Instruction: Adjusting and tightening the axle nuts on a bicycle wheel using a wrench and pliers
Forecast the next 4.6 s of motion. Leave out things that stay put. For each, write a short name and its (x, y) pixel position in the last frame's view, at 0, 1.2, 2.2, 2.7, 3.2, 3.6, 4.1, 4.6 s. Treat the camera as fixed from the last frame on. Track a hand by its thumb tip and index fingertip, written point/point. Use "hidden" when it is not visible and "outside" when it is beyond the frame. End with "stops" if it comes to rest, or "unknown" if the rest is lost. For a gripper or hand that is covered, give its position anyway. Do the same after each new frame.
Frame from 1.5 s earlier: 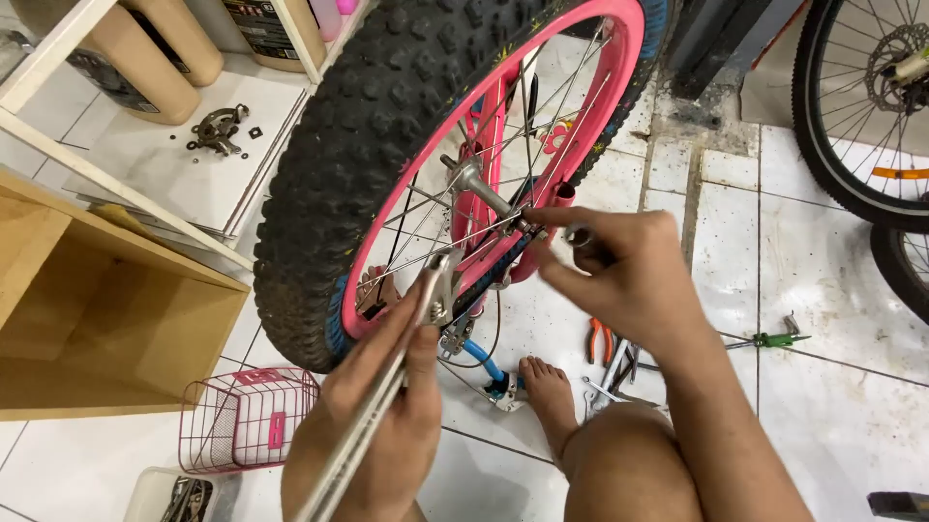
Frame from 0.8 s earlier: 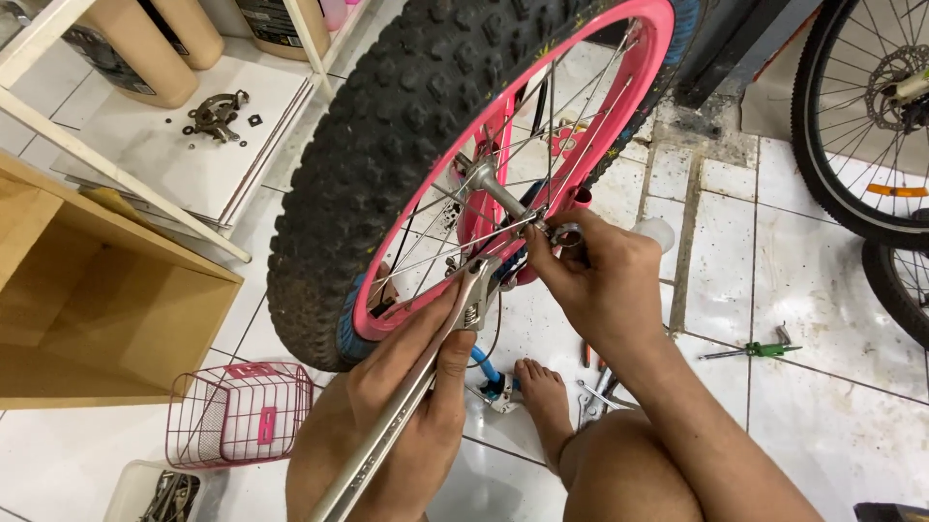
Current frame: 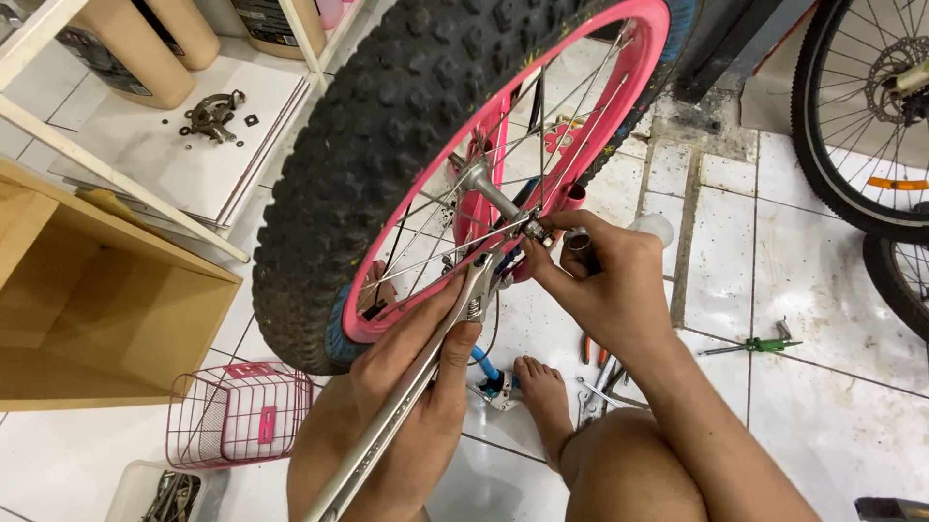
large silver adjustable wrench: (402, 399) (445, 331) (454, 290) (440, 328) (459, 313) (442, 294) stops
steel combination spanner: (579, 254) (606, 267) (613, 264) (612, 267) (591, 268) (600, 266) (587, 254) (595, 253)
pink-rimmed bicycle wheel with knobby tire: (475, 174) (480, 182) (496, 179) (496, 181) (496, 182) (501, 179) stops
left hand: (471, 326)/(465, 282) (514, 288)/(513, 235) (539, 255)/(529, 236) (517, 286)/(518, 258) (536, 275)/(523, 240) (509, 251)/(505, 237) (513, 250)/(510, 231) (523, 248)/(514, 235)
right hand: (528, 243)/(546, 236) (547, 251)/(564, 241) (550, 253)/(575, 250) (548, 252)/(578, 248) (513, 263)/(569, 268) (518, 263)/(567, 261) (501, 264)/(567, 255) (514, 271)/(574, 252)

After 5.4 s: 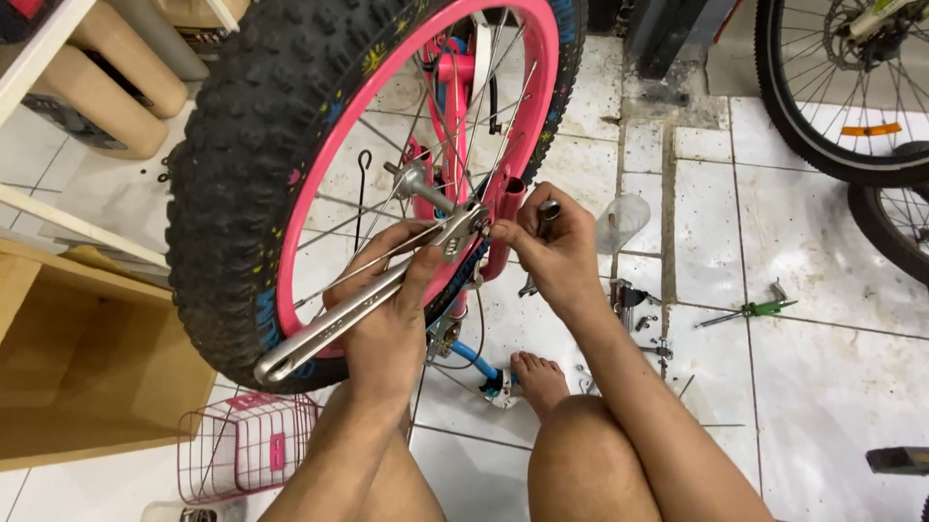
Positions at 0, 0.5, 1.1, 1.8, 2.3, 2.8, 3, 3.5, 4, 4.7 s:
steel combination spanner: (540, 244) (521, 245) (526, 246) (518, 249) (519, 253) (516, 254) (565, 218) (554, 132) (538, 128) (568, 154)
left hand: (443, 242)/(434, 232) (433, 247)/(428, 232) (445, 246)/(438, 228) (442, 244)/(433, 226) (484, 276)/(446, 221) (465, 253)/(449, 228) (461, 250)/(446, 233) (450, 253)/(439, 229) (448, 251)/(446, 235) (461, 248)/(433, 231)
right hand: (487, 222)/(525, 230) (443, 250)/(502, 247) (452, 250)/(510, 251) (450, 249)/(507, 256) (443, 249)/(505, 254) (459, 229)/(509, 240) (674, 132)/(608, 195) (603, 9)/(588, 81) (545, 39)/(538, 106) (459, 196)/(522, 155)

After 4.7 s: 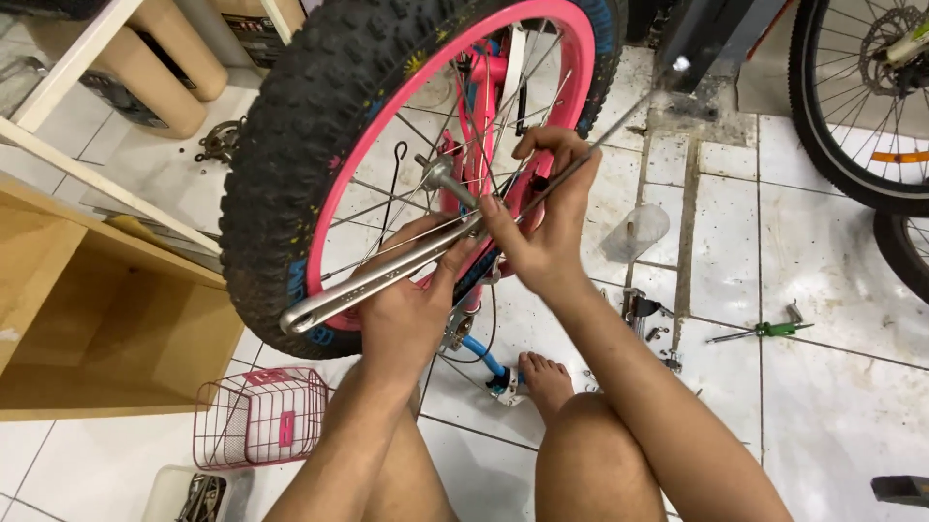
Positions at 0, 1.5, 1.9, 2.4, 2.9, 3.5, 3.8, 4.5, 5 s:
large silver adjustable wrench: (389, 271) (397, 271) (402, 272) (416, 277) (411, 277) stops
steel combination spanner: (584, 157) (588, 144) (590, 147) (588, 150) (574, 140) (573, 160) (587, 172) (571, 117) (547, 129)
left hand: (479, 237)/(454, 220) (471, 300)/(443, 270) (444, 232)/(452, 230) (484, 261)/(447, 251) (470, 241)/(453, 237) (477, 242)/(448, 243) (465, 239)/(447, 246) (466, 246)/(451, 251) (470, 246)/(450, 256)
right hand: (480, 189)/(541, 155) (463, 244)/(536, 184) (476, 234)/(536, 187) (472, 247)/(537, 181) (566, 165)/(517, 170) (608, 134)/(571, 140) (648, 126)/(604, 169) (613, 42)/(592, 119) (575, 61)/(566, 131)

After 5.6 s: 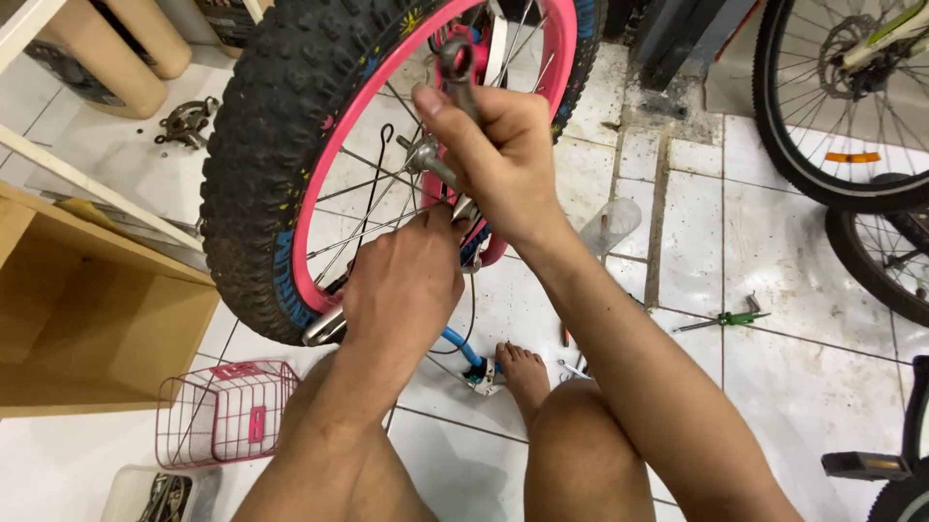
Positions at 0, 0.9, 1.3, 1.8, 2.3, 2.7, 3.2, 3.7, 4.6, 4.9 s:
steel combination spanner: (467, 133) (404, 200) (456, 144) (555, 106) (581, 112) (576, 101) (565, 97) (524, 98) (527, 98) (541, 103)
left hand: (457, 230)/(440, 239) (420, 251)/(424, 255) (441, 262)/(442, 238) (460, 225)/(440, 242) (474, 218)/(444, 229) (477, 217)/(446, 231) (477, 219)/(449, 229) (474, 224)/(446, 229) stops
right hand: (426, 98)/(469, 162) (364, 229)/(416, 211) (384, 129)/(471, 180) (584, 4)/(597, 75) (629, 20)/(615, 90) (621, 24)/(597, 85) (603, 15)/(581, 87) (507, 44)/(526, 125) (529, 32)/(539, 111) (549, 43)/(551, 114)

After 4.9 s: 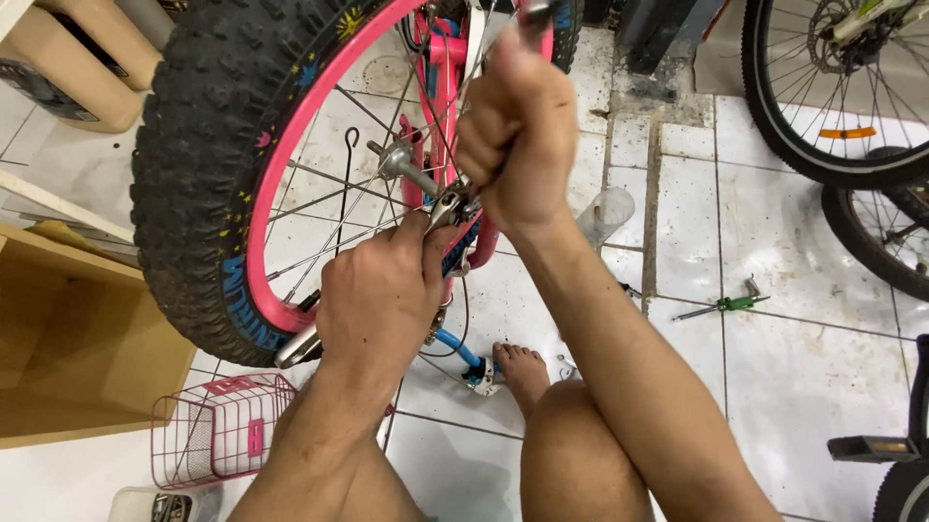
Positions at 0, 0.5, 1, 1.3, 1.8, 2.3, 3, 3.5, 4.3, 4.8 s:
large silver adjustable wrench: (374, 278) (372, 285) (366, 288) (362, 299) (375, 275) (375, 273) (374, 272) (371, 276) (369, 277) (362, 278)
steel combination spanner: (507, 104) (457, 145) (460, 188) (423, 230) (556, 167) (553, 137) (538, 110) (529, 98) (516, 97) (508, 92)
left hand: (454, 230)/(421, 247) (444, 231)/(421, 231) (434, 236)/(430, 239) (429, 252)/(421, 268) (450, 231)/(424, 232) (436, 235)/(425, 226) (434, 237)/(426, 228) (428, 237)/(425, 241) (434, 241)/(421, 241) (432, 234)/(417, 238)
right hand: (509, 39)/(520, 115) (409, 100)/(470, 186) (408, 193)/(457, 233) (368, 284)/(402, 258) (644, 123)/(536, 205) (649, 64)/(593, 134) (615, 26)/(569, 104) (579, 17)/(544, 97) (544, 16)/(519, 95) (572, 30)/(527, 119)

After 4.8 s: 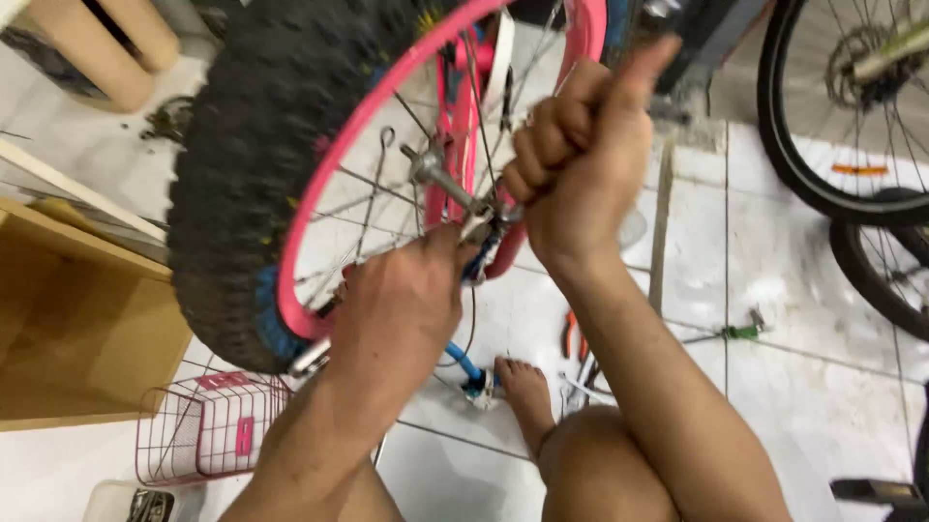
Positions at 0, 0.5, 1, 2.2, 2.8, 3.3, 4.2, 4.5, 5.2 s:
large silver adjustable wrench: (392, 290) (393, 286) (401, 280) (405, 282) (403, 287) (404, 295) (414, 344) (440, 339) (531, 380)
steel combination spanner: (584, 113) (567, 116) (572, 103) (580, 155) (575, 158) (576, 162) (576, 249) (593, 276) (649, 384)
left hand: (468, 250)/(451, 252) (460, 251)/(447, 259) (462, 250)/(448, 246) (476, 243)/(455, 247) (463, 249)/(451, 243) (463, 253)/(450, 242) (476, 305)/(462, 289) (502, 318)/(496, 290) (558, 391)/(561, 370)
right hand: (673, 55)/(595, 141) (643, 37)/(591, 71) (639, 32)/(590, 58) (627, 90)/(582, 122) (621, 97)/(578, 127) (624, 99)/(581, 129) (634, 194)/(579, 225) (565, 233)/(585, 254) (635, 359)/(638, 376)

